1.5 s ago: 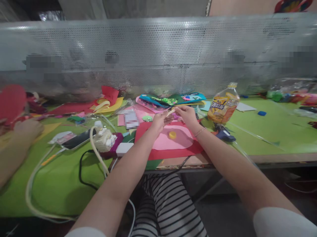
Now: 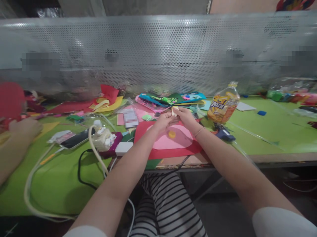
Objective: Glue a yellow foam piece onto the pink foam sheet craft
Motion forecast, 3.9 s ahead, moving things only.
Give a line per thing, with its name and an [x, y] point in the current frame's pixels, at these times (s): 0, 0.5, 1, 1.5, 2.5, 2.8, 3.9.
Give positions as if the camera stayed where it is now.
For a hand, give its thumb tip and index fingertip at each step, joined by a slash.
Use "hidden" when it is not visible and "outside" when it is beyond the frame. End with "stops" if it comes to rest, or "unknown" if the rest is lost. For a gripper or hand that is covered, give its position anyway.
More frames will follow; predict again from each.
pale yellow foam clay piece: [174, 113] [174, 113] [169, 115] [172, 115] [172, 113] [173, 115] [174, 106]
left hand: [178, 116]/[178, 116] [173, 111]/[175, 114] [169, 112]/[175, 112] [166, 109]/[175, 113] [165, 108]/[177, 112] [166, 109]/[178, 113] [167, 111]/[165, 115]
right hand: [174, 108]/[174, 114] [171, 116]/[171, 116] [170, 113]/[169, 114] [168, 117]/[167, 115] [170, 115]/[172, 118] [172, 109]/[174, 116] [186, 102]/[182, 104]

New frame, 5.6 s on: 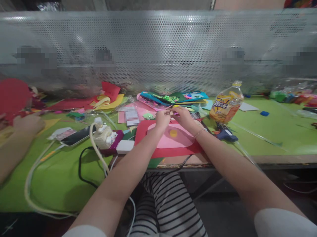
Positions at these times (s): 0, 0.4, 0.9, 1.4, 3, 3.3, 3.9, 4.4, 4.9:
left hand: [172, 115]/[173, 113] [173, 112]/[173, 112] [170, 114]/[171, 113] [171, 114]/[171, 113] [165, 115]/[163, 115] [169, 116]/[165, 116] [167, 116]/[168, 116] [170, 116]/[169, 118] unknown
right hand: [172, 115]/[168, 112] [173, 113]/[171, 112] [173, 113]/[171, 109] [171, 116]/[167, 113] [173, 121]/[171, 122] [175, 117]/[174, 116] [176, 114]/[173, 115] [174, 114]/[173, 114] [176, 112]/[172, 112]

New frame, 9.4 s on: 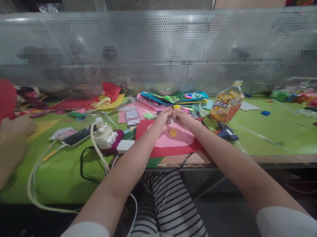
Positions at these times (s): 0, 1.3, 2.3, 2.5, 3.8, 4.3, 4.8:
small clear bag of white clay: [171, 119] [171, 121] [173, 117] [172, 118] [172, 114] [169, 111] [168, 113]
left hand: [174, 107]/[172, 112] [174, 110]/[171, 117] [172, 107]/[169, 113] [172, 107]/[170, 112] [169, 112]/[168, 116] [166, 111]/[165, 116] [165, 111]/[163, 115]

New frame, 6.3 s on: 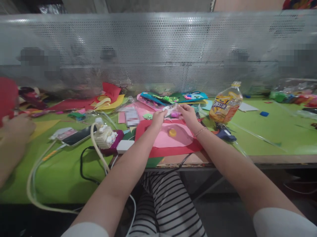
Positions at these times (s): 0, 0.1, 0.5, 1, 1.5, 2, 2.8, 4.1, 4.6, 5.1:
small clear bag of white clay: [169, 111] [168, 111] [168, 111] [169, 111] [169, 110] [169, 113] [167, 110] [167, 118] [167, 121] [167, 122]
right hand: [177, 106]/[177, 109] [179, 104]/[179, 108] [175, 111]/[174, 110] [177, 106]/[178, 110] [177, 109]/[178, 108] [172, 112]/[173, 113] [178, 111]/[176, 109] [171, 116]/[176, 119] stops

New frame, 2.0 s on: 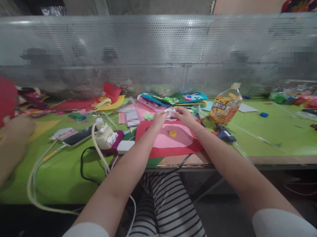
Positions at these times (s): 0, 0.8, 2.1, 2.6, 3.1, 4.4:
small clear bag of white clay: [169, 114] [167, 111] [167, 119] [167, 121] stops
right hand: [172, 113]/[173, 114] [179, 111]/[177, 110] [171, 116]/[176, 120] [171, 117]/[176, 120] [172, 118]/[175, 121] [170, 114]/[175, 119]

